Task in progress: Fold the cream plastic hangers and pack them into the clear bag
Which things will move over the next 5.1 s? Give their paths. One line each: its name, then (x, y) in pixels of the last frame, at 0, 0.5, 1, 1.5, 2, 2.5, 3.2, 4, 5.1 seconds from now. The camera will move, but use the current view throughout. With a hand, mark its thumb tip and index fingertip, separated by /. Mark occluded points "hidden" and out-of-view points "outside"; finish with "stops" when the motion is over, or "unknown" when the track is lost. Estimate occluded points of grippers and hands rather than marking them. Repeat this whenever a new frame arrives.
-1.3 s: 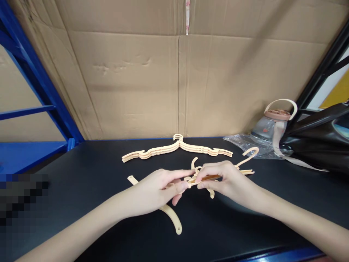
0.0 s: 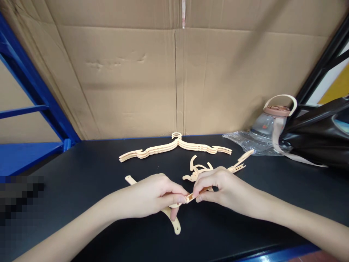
cream plastic hanger: (228, 172) (231, 171) (229, 169) (227, 162) (203, 123) (185, 142) (155, 149) (149, 146) (148, 161)
cream notched hanger end piece: (177, 205) (185, 197) (173, 184) (161, 170) (149, 158) (105, 172) (90, 170) (96, 171) (102, 166)
cream notched hanger end piece: (190, 178) (190, 178) (190, 178) (190, 178) (190, 178) (190, 178) (190, 178) (195, 169) (200, 160)
left hand: (189, 197)/(180, 218) (178, 196)/(177, 210) (181, 192)/(183, 190) (180, 174)/(177, 180) (165, 152)/(159, 160) (176, 171)/(190, 163) (172, 168)/(186, 164) (161, 160)/(180, 157) (157, 178)/(175, 171)
right hand: (196, 198)/(193, 203) (195, 194)/(192, 200) (195, 186)/(196, 185) (200, 177)/(198, 179) (217, 137)/(219, 128) (207, 158)/(206, 151) (205, 157)/(194, 149) (195, 168)/(194, 173) (202, 164)/(196, 158)

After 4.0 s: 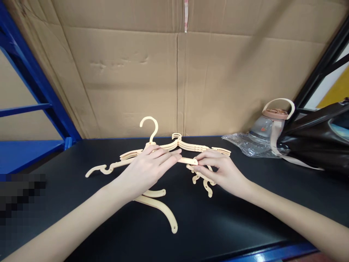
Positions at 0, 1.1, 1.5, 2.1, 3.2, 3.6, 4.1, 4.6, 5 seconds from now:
cream plastic hanger: (151, 146) (148, 160) (144, 164) (146, 174) (142, 178) (142, 177) (145, 170) (178, 119) (181, 127)
cream notched hanger end piece: (99, 168) (105, 163) (89, 175) (84, 182) (76, 188) (76, 190) (96, 176) (108, 136) hidden
cream notched hanger end piece: (195, 168) (199, 160) (201, 161) (197, 161) (195, 167) (196, 169) (200, 170) (224, 144) (222, 142)
left hand: (161, 159)/(180, 156) (158, 177)/(175, 170) (172, 170)/(172, 173) (180, 174)/(182, 173) (170, 177)/(185, 173) (171, 177)/(185, 175) (172, 175)/(187, 174) (157, 142)/(155, 123) (147, 140)/(146, 141)
right hand: (195, 167)/(193, 172) (202, 164)/(196, 157) (201, 166)/(199, 162) (199, 164)/(199, 169) (211, 171)/(199, 173) (204, 173)/(203, 179) (201, 172)/(203, 176) (209, 148)/(221, 148) (211, 145)/(216, 138)

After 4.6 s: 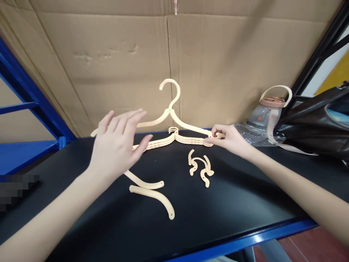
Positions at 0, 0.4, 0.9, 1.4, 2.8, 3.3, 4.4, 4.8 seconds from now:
cream plastic hanger: (170, 111) (175, 120) (174, 130) stops
left hand: (149, 136)/(146, 116) (141, 135)/(140, 137) (144, 142)/(143, 144) (144, 143)/(144, 147) (145, 147)/(144, 147) (145, 148)/(144, 145) (145, 149)/(141, 140) (146, 150)/(140, 141)
right hand: (204, 140)/(216, 140) (207, 137)/(212, 130) (206, 137)/(209, 138) stops

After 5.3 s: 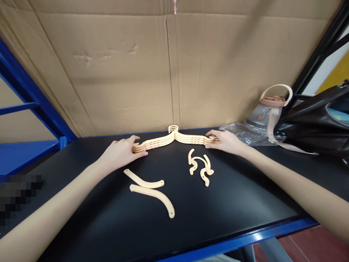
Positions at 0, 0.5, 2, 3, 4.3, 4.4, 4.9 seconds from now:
cream curved hanger arm: (143, 182) (143, 182) (147, 158) (161, 171) (163, 175) (163, 175) (161, 172)
cream hanger hook: (199, 158) (199, 158) (199, 141) (206, 149) (196, 183) (196, 186) (203, 184)
left hand: (148, 151)/(139, 139) (151, 188)/(163, 164) (157, 141)/(152, 151) (176, 169)/(177, 170) (180, 172)/(179, 173) (180, 172)/(179, 174) (177, 168)/(177, 171)
right hand: (206, 146)/(206, 136) (202, 154)/(200, 147) (199, 140)/(204, 144) (191, 162)/(193, 162) (193, 173)/(187, 173) (192, 175)/(186, 173) (194, 169)/(190, 168)

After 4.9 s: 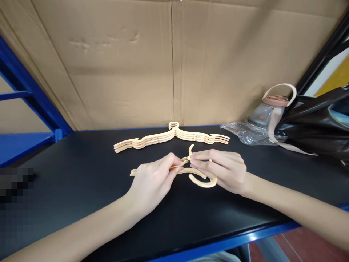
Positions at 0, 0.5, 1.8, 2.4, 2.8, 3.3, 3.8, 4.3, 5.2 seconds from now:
cream curved hanger arm: (162, 168) (163, 168) (163, 171) (163, 173) (163, 173) (163, 173) (164, 173) (157, 158) (156, 159)
cream curved hanger arm: (185, 170) (185, 170) (185, 170) (185, 170) (185, 170) (185, 170) (185, 170) (185, 170) (198, 149)
cream hanger hook: (206, 182) (204, 184) (200, 186) (199, 181) (202, 162) (201, 157) (199, 152) (175, 120) (171, 127)
left hand: (179, 165)/(179, 168) (180, 165)/(180, 168) (179, 168)/(179, 171) (179, 171)/(181, 176) (182, 172)/(181, 177) (183, 173)/(182, 178) (183, 172)/(182, 175) (170, 154)/(172, 139) (171, 155)/(175, 149)
right hand: (197, 166)/(193, 165) (199, 166)/(194, 166) (193, 172)/(190, 171) (194, 181)/(188, 175) (193, 171)/(189, 170) (192, 170)/(188, 169) (192, 166)/(190, 167) (190, 173)/(186, 168) (200, 145)/(198, 155)

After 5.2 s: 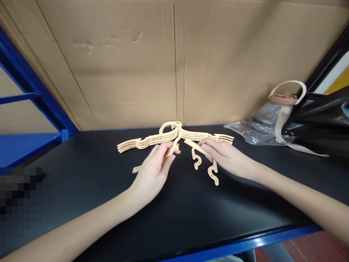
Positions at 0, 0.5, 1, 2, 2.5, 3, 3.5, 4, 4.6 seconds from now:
cream curved hanger arm: (159, 159) (158, 158) (161, 166) (161, 167) (161, 163) (165, 173) (167, 175) (170, 175) (166, 171)
cream curved hanger arm: (201, 149) (202, 149) (210, 139) (202, 157) (200, 160) (198, 163) (201, 162) (202, 167) (199, 167)
cream hanger hook: (174, 127) (171, 127) (176, 132) (180, 135) (175, 129) (189, 144) (191, 146) (191, 145) (185, 146)
left hand: (174, 155)/(177, 149) (171, 149)/(176, 149) (178, 154)/(182, 159) (181, 155)/(182, 163) (180, 150)/(183, 152) (183, 157)/(188, 168) (184, 160)/(191, 168) (187, 165)/(189, 170) (186, 166)/(186, 166)
right hand: (204, 146)/(202, 155) (199, 152)/(199, 159) (213, 134)/(213, 135) (203, 146)/(206, 134) (196, 164)/(195, 161) (199, 167)/(195, 165) (201, 169)/(198, 166) (201, 173)/(198, 170) (197, 172)/(196, 170)

